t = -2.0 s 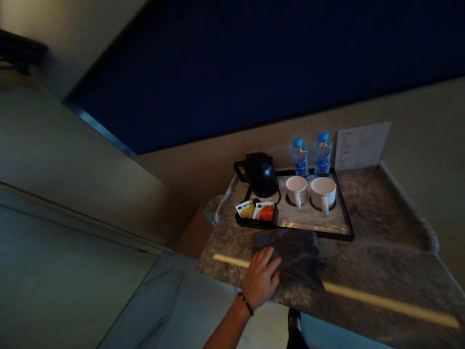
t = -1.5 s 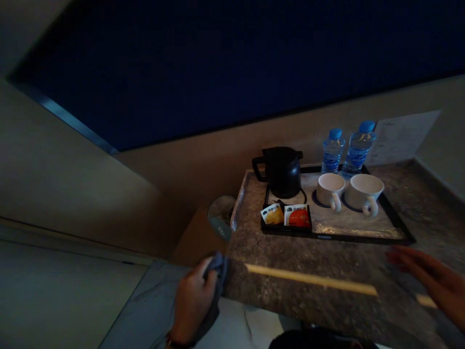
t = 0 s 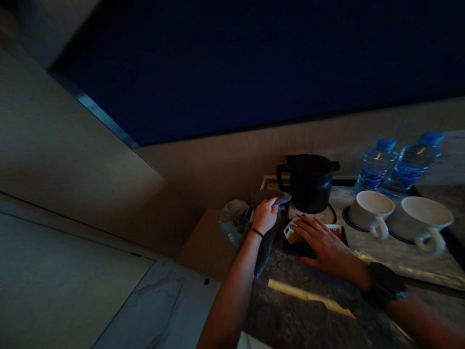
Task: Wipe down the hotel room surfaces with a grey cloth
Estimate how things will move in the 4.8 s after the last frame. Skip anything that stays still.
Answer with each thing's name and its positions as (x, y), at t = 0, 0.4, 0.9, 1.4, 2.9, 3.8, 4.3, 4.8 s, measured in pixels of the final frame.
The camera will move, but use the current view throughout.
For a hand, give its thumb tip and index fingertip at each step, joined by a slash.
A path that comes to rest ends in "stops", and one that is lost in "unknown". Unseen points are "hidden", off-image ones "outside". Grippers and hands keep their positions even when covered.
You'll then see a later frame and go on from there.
grey cloth: (269, 221) (269, 228) (272, 212) (266, 164) (275, 198) (273, 217) (260, 241) (313, 263)
left hand: (275, 207)/(277, 199) (278, 221)/(287, 212) (281, 208)/(289, 199) (264, 152)/(274, 138) (285, 177)/(289, 175) (283, 204)/(286, 196) (253, 245)/(263, 233) unknown
right hand: (303, 255)/(293, 226) (299, 244)/(291, 220) (298, 243)/(292, 223) (302, 222)/(300, 227) (315, 189)/(322, 168) (303, 183)/(313, 166) (303, 182)/(308, 164) (320, 177)/(322, 155)

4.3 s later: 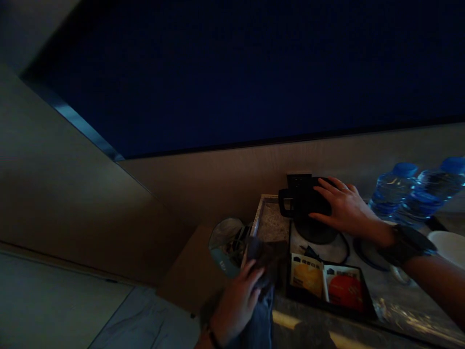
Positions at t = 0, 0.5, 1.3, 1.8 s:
grey cloth: (262, 286) (332, 324) outside hidden
right hand: (313, 211)/(317, 188) (338, 211)/(338, 182) outside outside

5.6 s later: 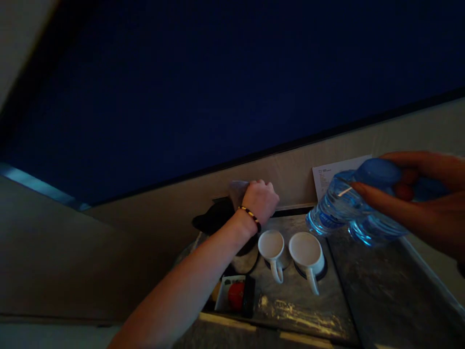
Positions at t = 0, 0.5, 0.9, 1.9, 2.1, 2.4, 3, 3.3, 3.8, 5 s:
grey cloth: (240, 194) (186, 312) (203, 268) (235, 295) outside outside outside outside outside outside
pair of water bottles with blue caps: (363, 206) (283, 202) (289, 208) (293, 209) (293, 209) (293, 209) (292, 205) stops
left hand: (272, 200)/(268, 205) (128, 326)/(180, 294) (221, 256)/(230, 245) (198, 299)/(235, 290) outside outside outside outside outside outside
right hand: (362, 187)/(375, 166) (267, 180)/(275, 172) (268, 192)/(278, 183) (271, 199)/(283, 192) (269, 200)/(281, 190) (272, 202)/(271, 184) (270, 204)/(273, 186) (362, 285)/(370, 253) outside unknown

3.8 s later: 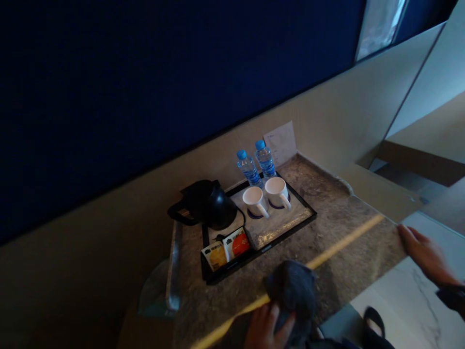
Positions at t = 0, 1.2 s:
grey cloth: (291, 296) (392, 250)
left hand: (282, 333)/(296, 313) (376, 210)/(368, 195)
right hand: (398, 226)/(392, 232) (451, 252)/(429, 257)

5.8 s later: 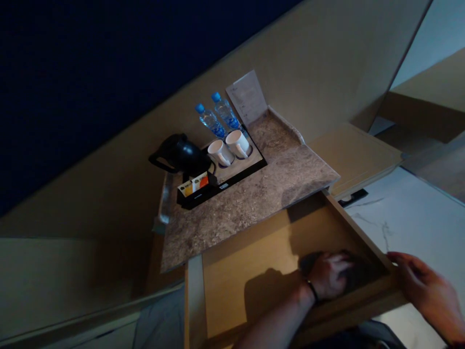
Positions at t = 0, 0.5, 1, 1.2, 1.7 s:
grey cloth: (341, 271) (220, 317) (216, 269) (165, 313) (168, 311)
wooden drawer: (287, 281) (286, 266) (276, 226) (271, 231) (271, 231)
left hand: (349, 280)/(358, 265) (216, 305)/(229, 287) (232, 281)/(241, 263) (165, 326)/(171, 304) (148, 319)/(151, 297)
right hand: (399, 261)/(390, 259) (386, 242)/(378, 235) (363, 218)/(359, 214) (329, 239)/(326, 235) (267, 247)/(266, 240)

